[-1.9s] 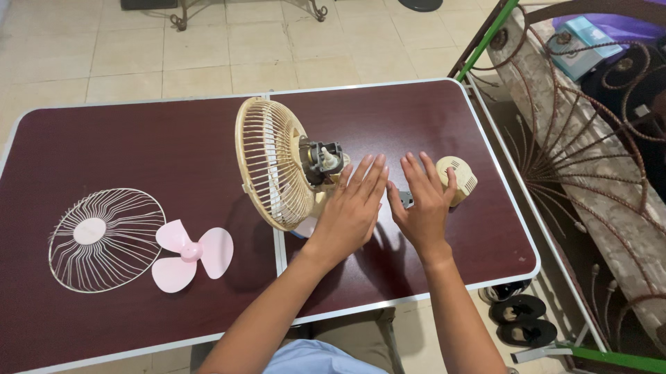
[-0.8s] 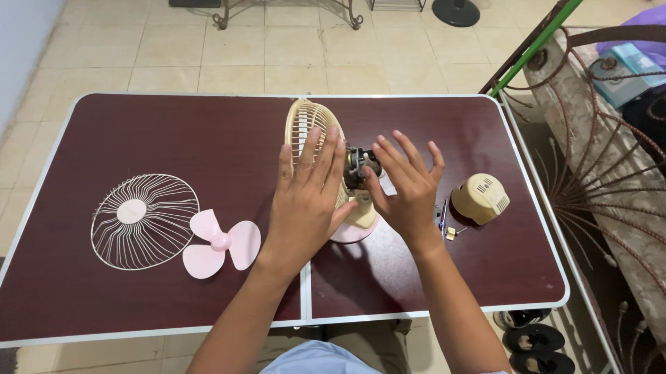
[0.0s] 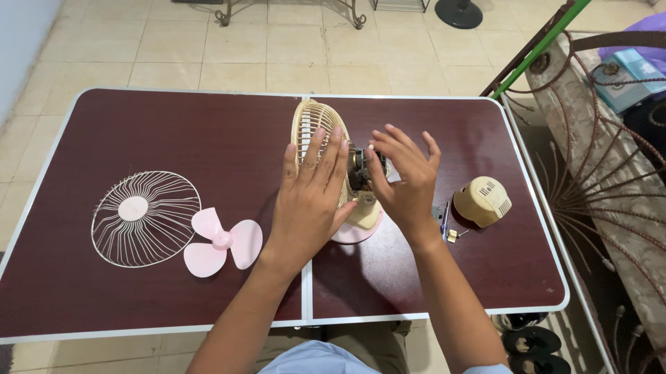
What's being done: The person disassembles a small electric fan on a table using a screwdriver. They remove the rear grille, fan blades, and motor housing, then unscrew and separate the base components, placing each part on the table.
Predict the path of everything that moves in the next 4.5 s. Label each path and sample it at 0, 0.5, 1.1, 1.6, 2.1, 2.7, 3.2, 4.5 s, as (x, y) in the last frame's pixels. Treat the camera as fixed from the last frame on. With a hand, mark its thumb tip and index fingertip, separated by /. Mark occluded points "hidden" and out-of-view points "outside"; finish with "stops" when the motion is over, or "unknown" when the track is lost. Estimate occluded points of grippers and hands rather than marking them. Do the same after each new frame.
white plastic gear shaft: (371, 149) (398, 145) (436, 174) (449, 212) (446, 224) (436, 233) stops
left hand: (356, 206)/(344, 143) (366, 209)/(356, 144) (415, 243)/(423, 191) (415, 252)/(419, 208) (418, 258)/(422, 216) (416, 258)/(422, 217) (418, 256)/(427, 216) (413, 237)/(417, 188)
right hand: (369, 153)/(370, 147) (394, 148)/(399, 140) (441, 194)/(449, 189) (451, 230)/(456, 227) (442, 236)/(447, 242) (436, 238)/(442, 242) (440, 233)/(454, 222) (430, 208)/(437, 200)

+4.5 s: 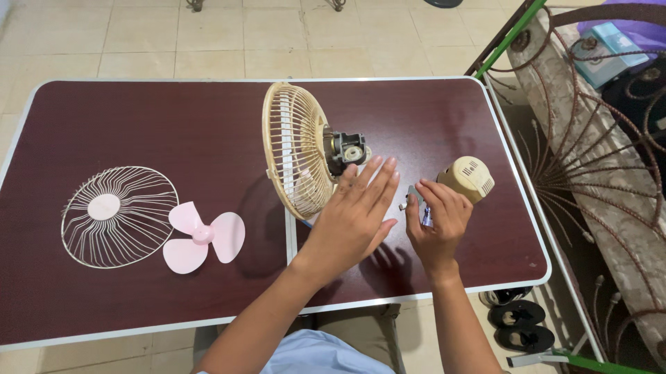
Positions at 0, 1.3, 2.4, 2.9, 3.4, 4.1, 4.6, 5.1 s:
small cream gear: (353, 154) (351, 154) (383, 168) (418, 198) (427, 218) (428, 221) stops
left hand: (394, 225)/(396, 174) (335, 203)/(326, 150) (370, 226)/(370, 182) (401, 233)/(407, 191) (406, 240)/(416, 202) (404, 235)/(414, 199) (407, 225)/(421, 184) (382, 194)/(394, 145)
right hand: (411, 194)/(418, 186) (347, 156)/(357, 153) (385, 167)/(394, 163) (422, 197)/(430, 196) (428, 218)/(434, 219) (423, 220)/(430, 218) (413, 202)/(418, 194) (379, 198)/(385, 180)

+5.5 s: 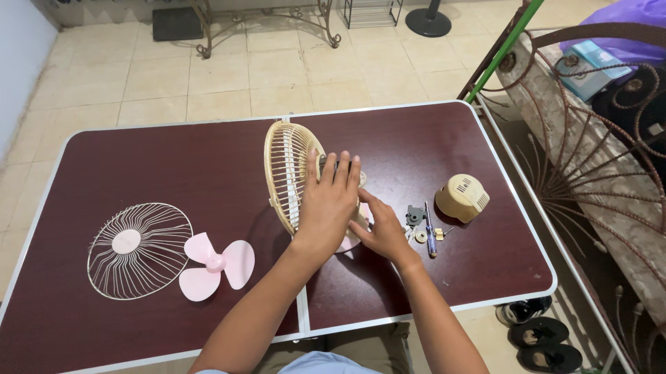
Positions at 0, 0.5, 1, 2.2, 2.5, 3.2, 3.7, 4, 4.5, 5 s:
cream rear fan grille with motor: (298, 177) (296, 174) (294, 172) (290, 170) (290, 170) (283, 167) (272, 188) (267, 194) (265, 205) (261, 204)
left hand: (344, 204)/(354, 156) (343, 189)/(350, 147) (338, 189)/(346, 161) (333, 178)/(347, 151) (332, 179)/(348, 151) (330, 174)/(345, 146) (309, 190)/(321, 150) (294, 190)/(308, 151) (287, 200)/(294, 165) (279, 194)/(282, 160)
right hand: (350, 225)/(358, 188) (344, 219)/(355, 186) (342, 213)/(352, 187) stops

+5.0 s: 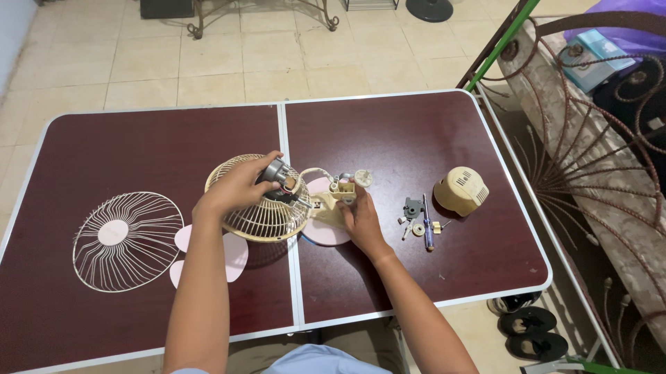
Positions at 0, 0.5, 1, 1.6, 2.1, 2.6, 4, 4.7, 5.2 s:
blue-handled screwdriver: (428, 223) (428, 223) (428, 223) (428, 223) (428, 223) (428, 223) (429, 214) (433, 203) (412, 192)
left hand: (279, 185)/(282, 150) (270, 187)/(272, 159) (264, 187)/(267, 160) (256, 191)/(259, 155) (299, 184)/(301, 148) (382, 232)/(395, 202) (413, 238)/(432, 217) (422, 225)/(446, 204) (386, 189)/(394, 153)
right hand: (340, 204)/(353, 177) (340, 203)/(352, 174) (340, 202)/(353, 174) (340, 201)/(355, 172) (347, 210)/(366, 180) (388, 218)/(391, 197) (433, 225)/(438, 219) (444, 219)/(450, 208) (426, 210)/(428, 197)

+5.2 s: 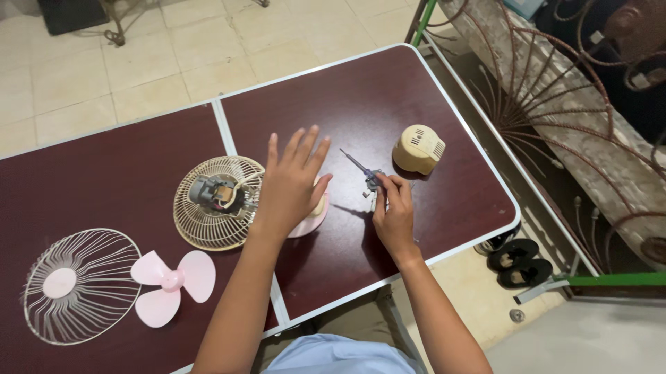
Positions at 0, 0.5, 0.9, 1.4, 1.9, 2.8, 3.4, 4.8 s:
blue-handled screwdriver: (367, 172) (354, 175) (343, 177) (331, 190) (324, 197) (320, 187) (320, 187) (314, 191)
round whitish crank disc with link arm: (306, 161) (302, 158) (293, 169) (279, 199) (282, 184) (282, 174) stops
left hand: (328, 179)/(326, 140) (312, 168)/(303, 142) (299, 183)/(296, 153) (280, 212)/(285, 189) (285, 194)/(283, 175) (284, 183)/(281, 165) stops
right hand: (378, 189)/(378, 176) (368, 191)/(367, 177) (358, 193)/(354, 177) (353, 202)/(341, 185) (342, 205)/(335, 193) (339, 196)/(335, 185) (339, 196)/(334, 186) (329, 198)/(322, 192)

